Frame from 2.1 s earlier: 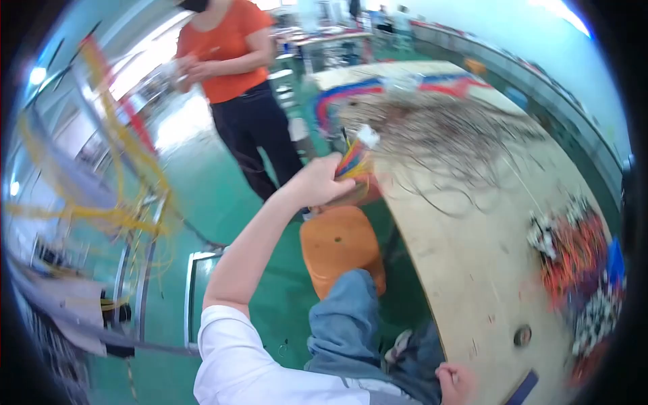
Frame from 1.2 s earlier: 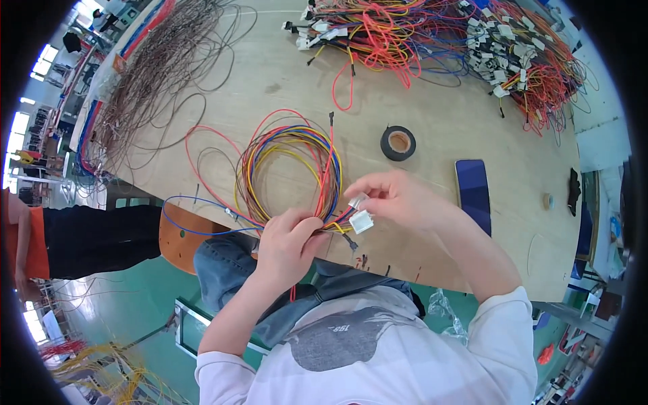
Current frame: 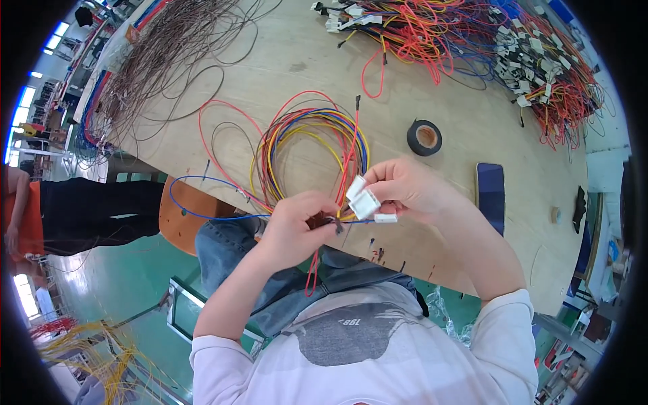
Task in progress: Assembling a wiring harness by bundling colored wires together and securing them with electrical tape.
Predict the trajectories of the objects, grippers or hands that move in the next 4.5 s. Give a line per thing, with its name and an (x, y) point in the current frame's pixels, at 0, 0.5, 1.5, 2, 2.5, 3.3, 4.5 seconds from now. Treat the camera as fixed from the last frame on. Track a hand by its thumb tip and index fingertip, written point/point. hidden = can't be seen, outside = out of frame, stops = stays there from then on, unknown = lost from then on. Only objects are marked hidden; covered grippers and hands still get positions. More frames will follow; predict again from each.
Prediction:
coiled multicolored wire harness: (309, 170) (310, 172) (310, 181) (269, 179) (275, 182) (343, 164) (273, 163)
black electrical tape roll: (424, 138) (424, 138) (424, 138) (424, 138) (425, 138) (435, 233) (411, 225)
left hand: (337, 230)/(336, 216) (335, 209)/(336, 207) (340, 230)/(345, 216) (335, 230)/(344, 198) (381, 225)/(392, 195) (408, 229)/(402, 228) (386, 176)/(379, 177)
right hand: (364, 193)/(360, 193) (370, 206)/(366, 197) (398, 227)/(399, 220) (401, 189)/(411, 184) (418, 158)/(430, 144) (421, 265)/(433, 239) (399, 200)/(399, 215)

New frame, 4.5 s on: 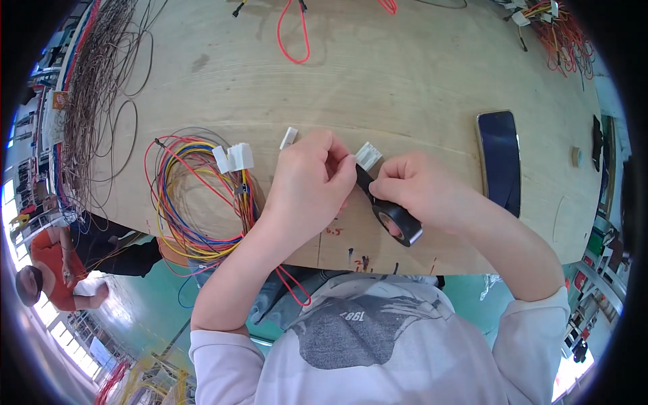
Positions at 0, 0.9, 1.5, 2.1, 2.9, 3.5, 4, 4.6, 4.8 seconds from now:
coiled multicolored wire harness: (208, 200) (212, 203) (209, 206) (214, 208) (205, 229) (205, 228) (194, 235) (191, 245) (200, 244)
black electrical tape roll: (397, 222) (398, 218) (396, 217) (393, 210) (351, 250) (293, 228) (235, 248) (288, 351) (317, 346)
left hand: (352, 161)/(343, 165) (351, 158)/(343, 162) (349, 150)/(347, 146) (354, 164)/(356, 151) (374, 243)/(367, 201) (335, 279)/(353, 174) (300, 279)/(319, 224) (349, 340)/(303, 308) (357, 319)/(320, 307)
right hand: (376, 188)/(381, 204) (378, 184)/(382, 199) (381, 178)/(387, 196) (379, 171)/(383, 183) (375, 227)/(371, 201) (373, 254)/(374, 242) (369, 272)/(375, 254) (346, 255)/(341, 237) (337, 256)/(335, 244)

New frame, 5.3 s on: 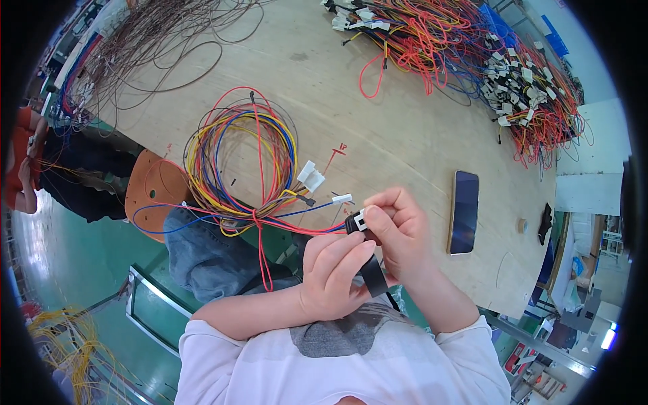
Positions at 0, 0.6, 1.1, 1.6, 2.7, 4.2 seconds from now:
coiled multicolored wire harness: (246, 174) (243, 171) (242, 177) (243, 163) (254, 172) (270, 153)
black electrical tape roll: (372, 273) (354, 266) (369, 268) hidden (336, 204) (385, 222)
left hand: (388, 269)/(368, 244) (376, 284)/(360, 246) (390, 284)/(378, 244) (377, 229)/(367, 198) (346, 226)/(354, 181) (386, 216)/(380, 201)
right hand: (372, 206)/(369, 204) (359, 224)/(365, 215) (366, 214)/(369, 208) (389, 198)/(391, 188) (397, 210)/(395, 201) (394, 179)/(398, 190)

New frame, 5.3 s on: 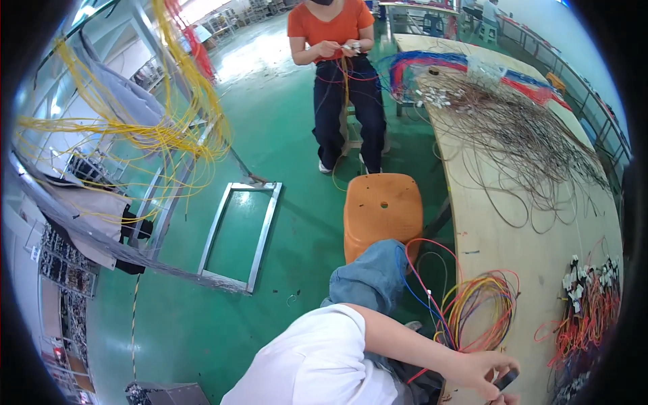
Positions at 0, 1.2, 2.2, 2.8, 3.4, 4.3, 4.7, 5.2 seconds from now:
coiled multicolored wire harness: (479, 316) (485, 323) (478, 325) (480, 314) (486, 320) (498, 324) (507, 329) (488, 315)
black electrical tape roll: (505, 379) (480, 400) (480, 395) (487, 391) (494, 376) (489, 371) (498, 349) (503, 359)
left hand: (503, 389)/(510, 380) (478, 402)/(505, 386) (482, 398)/(486, 395) (474, 395)/(484, 373) (492, 383)/(508, 367) (474, 388)/(496, 358) (486, 378)/(506, 351) (484, 371)/(492, 363)
right hand: (497, 398)/(493, 401) (494, 398)/(504, 393) (507, 403)/(520, 390) (498, 399)/(503, 397) (516, 392)/(516, 392) (505, 385)/(505, 385) (525, 396)/(523, 397) (520, 385)/(520, 383)

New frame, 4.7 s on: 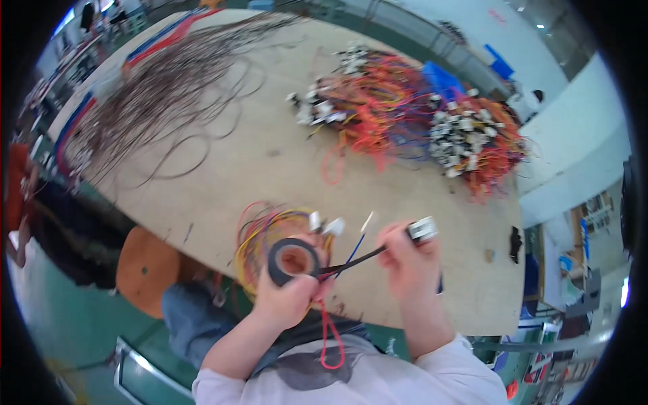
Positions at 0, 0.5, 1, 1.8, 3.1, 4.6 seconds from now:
coiled multicolored wire harness: (275, 243) (257, 251) (256, 253) (262, 255) (269, 259) (280, 266)
black electrical tape roll: (294, 262) (326, 242) (342, 271) (339, 294) (296, 267) (332, 234)
left hand: (319, 291)/(309, 246) (330, 265)/(321, 259) (334, 287)/(315, 261) (341, 314)/(339, 261) (331, 290)/(312, 244) (353, 264)/(331, 206)
right hand: (389, 234)/(388, 237) (368, 236)/(367, 235) (358, 245)/(356, 248) (370, 236)/(370, 239) (404, 214)/(398, 227) (402, 175)/(397, 198)

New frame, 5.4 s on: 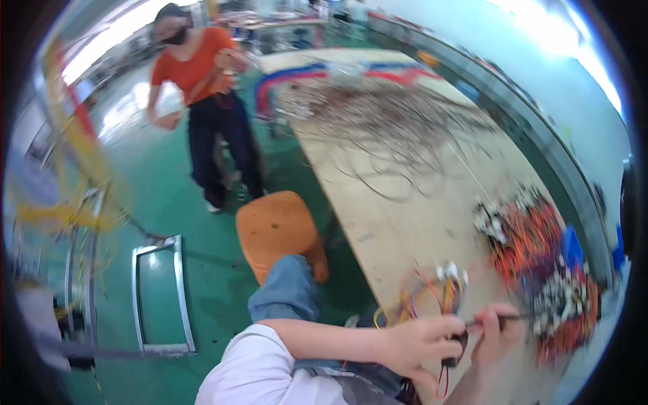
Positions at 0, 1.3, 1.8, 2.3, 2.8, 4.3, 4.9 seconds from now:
coiled multicolored wire harness: (430, 309) (447, 334) (442, 332) (427, 316) (428, 316) (441, 278) (429, 283)
black electrical tape roll: (455, 346) (463, 345) (447, 351) (458, 334) (454, 342) (482, 323) (486, 323)
left hand: (439, 380)/(454, 349) (443, 343)/(463, 326) (449, 325)/(454, 324) (442, 317)/(445, 311) (432, 340)/(439, 330) (415, 308)/(427, 304) (413, 310)/(419, 306)
right hand: (487, 315)/(489, 313) (482, 294)/(480, 290) (470, 293)/(467, 291) (447, 343)/(451, 314) (442, 344)/(441, 332) (470, 331)/(486, 306) (397, 353)/(405, 340)

